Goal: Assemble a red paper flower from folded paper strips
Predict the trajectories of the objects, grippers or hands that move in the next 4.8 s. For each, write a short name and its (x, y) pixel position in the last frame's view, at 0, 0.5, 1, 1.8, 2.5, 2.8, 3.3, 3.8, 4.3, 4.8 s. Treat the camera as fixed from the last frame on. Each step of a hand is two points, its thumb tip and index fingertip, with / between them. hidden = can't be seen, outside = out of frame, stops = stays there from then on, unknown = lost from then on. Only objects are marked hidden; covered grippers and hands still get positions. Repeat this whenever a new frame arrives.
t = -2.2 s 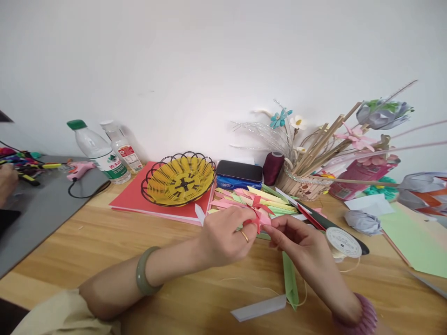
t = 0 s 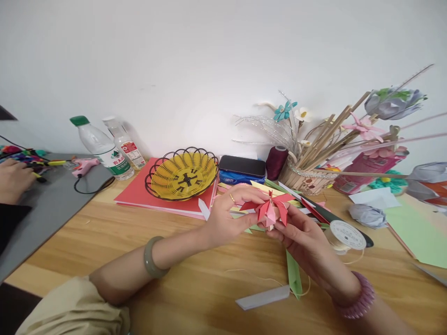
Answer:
red and pink paper flower: (270, 211) (273, 218) (263, 227) (260, 234) (260, 239) (264, 239) (267, 234) (265, 237) (262, 240) (256, 236)
left hand: (266, 217)/(267, 207) (266, 224)/(275, 220) (266, 222)/(263, 218) (263, 220)/(259, 219) (265, 224)/(262, 223) (266, 226)/(267, 222) (269, 222)/(269, 217) (268, 227)/(269, 224) (269, 232)/(269, 229) (260, 225)/(260, 224)
right hand: (275, 220)/(269, 204) (288, 219)/(290, 201) (272, 222)/(267, 216) (270, 226)/(266, 223) (267, 228)/(270, 230) (272, 224)/(272, 227) (273, 220)/(274, 224) (275, 227)/(278, 230) (273, 230)/(274, 237) (273, 225)/(266, 224)

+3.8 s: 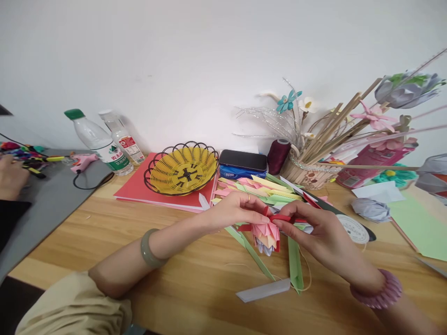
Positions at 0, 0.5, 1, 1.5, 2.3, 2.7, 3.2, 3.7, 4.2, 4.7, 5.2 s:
red and pink paper flower: (266, 232) (264, 234) (258, 230) (261, 230) (259, 238) (257, 241) (258, 239) (259, 238) (257, 239) (271, 221) (267, 208)
left hand: (269, 221)/(271, 218) (270, 226)/(270, 223) (261, 219)/(261, 218) (264, 216)/(260, 214) (257, 227)/(258, 221) (255, 228)/(257, 225) (256, 227)/(255, 224) (256, 227)/(259, 223) (254, 226)/(256, 225) (273, 229)/(280, 215) (263, 210)/(277, 192)
right hand: (277, 221)/(279, 225) (274, 225)/(275, 231) (275, 219)/(267, 219) (273, 222)/(271, 229) (267, 228)/(269, 238) (265, 231)/(266, 239) (265, 228)/(268, 238) (264, 225)/(268, 237) (265, 226)/(272, 240) (287, 218)/(278, 214) (282, 208)/(281, 225)

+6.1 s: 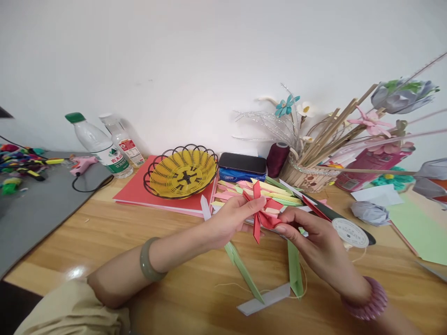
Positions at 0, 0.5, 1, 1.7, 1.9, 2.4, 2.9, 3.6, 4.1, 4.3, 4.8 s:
red and pink paper flower: (263, 210) (265, 213) (262, 212) (265, 216) (262, 209) (260, 206) stops
left hand: (267, 197)/(274, 213) (265, 197)/(275, 213) (265, 195)/(281, 211) (270, 202)/(279, 216) (272, 203)/(277, 207) (270, 204)/(270, 209) (266, 202)/(269, 204) (263, 202)/(265, 211) (265, 202)/(267, 207) stops
right hand: (274, 223)/(278, 232) (276, 220)/(281, 227) (285, 228)/(274, 224) (273, 233)/(275, 218) (277, 222)/(273, 218) (272, 219)/(276, 220) (268, 220)/(274, 216) (266, 219)/(271, 219) (267, 220)/(271, 216) (266, 220)/(273, 220) (265, 223)/(264, 226)

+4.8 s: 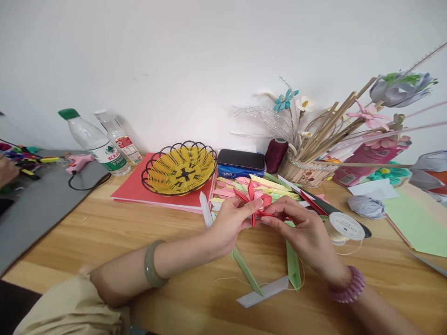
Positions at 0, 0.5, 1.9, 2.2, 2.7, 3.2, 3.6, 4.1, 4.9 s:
red and pink paper flower: (256, 202) (257, 203) (262, 200) (266, 209) (263, 208) (260, 207) (260, 213) (259, 217) (265, 203)
left hand: (265, 198)/(265, 203) (264, 196)/(269, 205) (274, 214)/(273, 186) (278, 225)/(275, 195) (267, 210)/(265, 207) (264, 208)/(264, 209) (263, 207)/(262, 209) (262, 205)/(258, 211) (277, 214)/(265, 185)
right hand: (264, 218)/(263, 221) (267, 212)/(265, 218) (286, 211)/(289, 195) (276, 213)/(274, 207) (273, 214)/(265, 207) (271, 209)/(266, 211) (270, 205)/(267, 214) (267, 206)/(267, 217) (278, 212)/(275, 205)

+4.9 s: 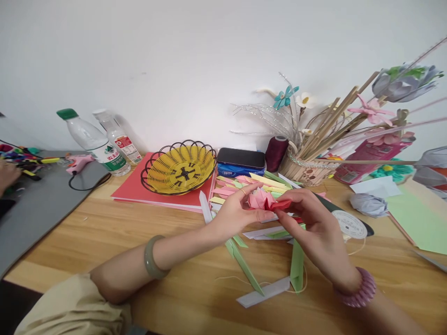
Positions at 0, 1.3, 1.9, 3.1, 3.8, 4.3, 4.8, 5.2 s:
red and pink paper flower: (265, 202) (264, 202) (269, 207) (272, 221) (263, 211) (262, 213) (265, 201) (269, 202)
left hand: (278, 213)/(265, 183) (278, 215)/(266, 185) (280, 219)/(269, 187) (267, 215)/(269, 218) (258, 205)/(260, 209) (256, 207)/(259, 210) (265, 211)/(266, 209) (263, 208)/(267, 212)
right hand: (278, 210)/(276, 203) (283, 202)/(281, 207) (284, 203)/(282, 216) (274, 201)/(278, 221) (268, 207)/(266, 211) (266, 206)/(265, 215) (275, 213)/(271, 211) (279, 216)/(273, 213)

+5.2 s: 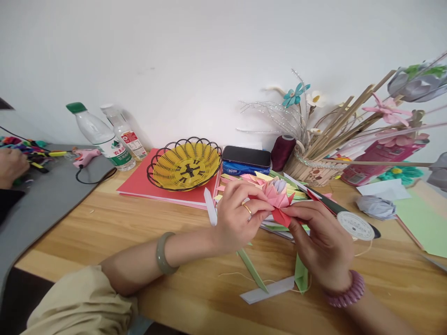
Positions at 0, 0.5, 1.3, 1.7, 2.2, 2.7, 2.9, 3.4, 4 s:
left hand: (270, 206)/(275, 210) (272, 208)/(280, 206) (273, 206)/(275, 206) (270, 201)/(271, 203) (279, 213)/(265, 176) (285, 219)/(283, 191) (284, 214)/(282, 192) (283, 211)/(285, 205) (284, 215)/(275, 183)
right hand: (286, 215)/(280, 212) (285, 217)/(280, 213) (285, 210)/(277, 211) (283, 204)/(278, 210) (287, 205)/(284, 212) (288, 204)/(292, 223) (297, 204)/(299, 206) (288, 213)/(281, 199) (287, 211)/(283, 199)

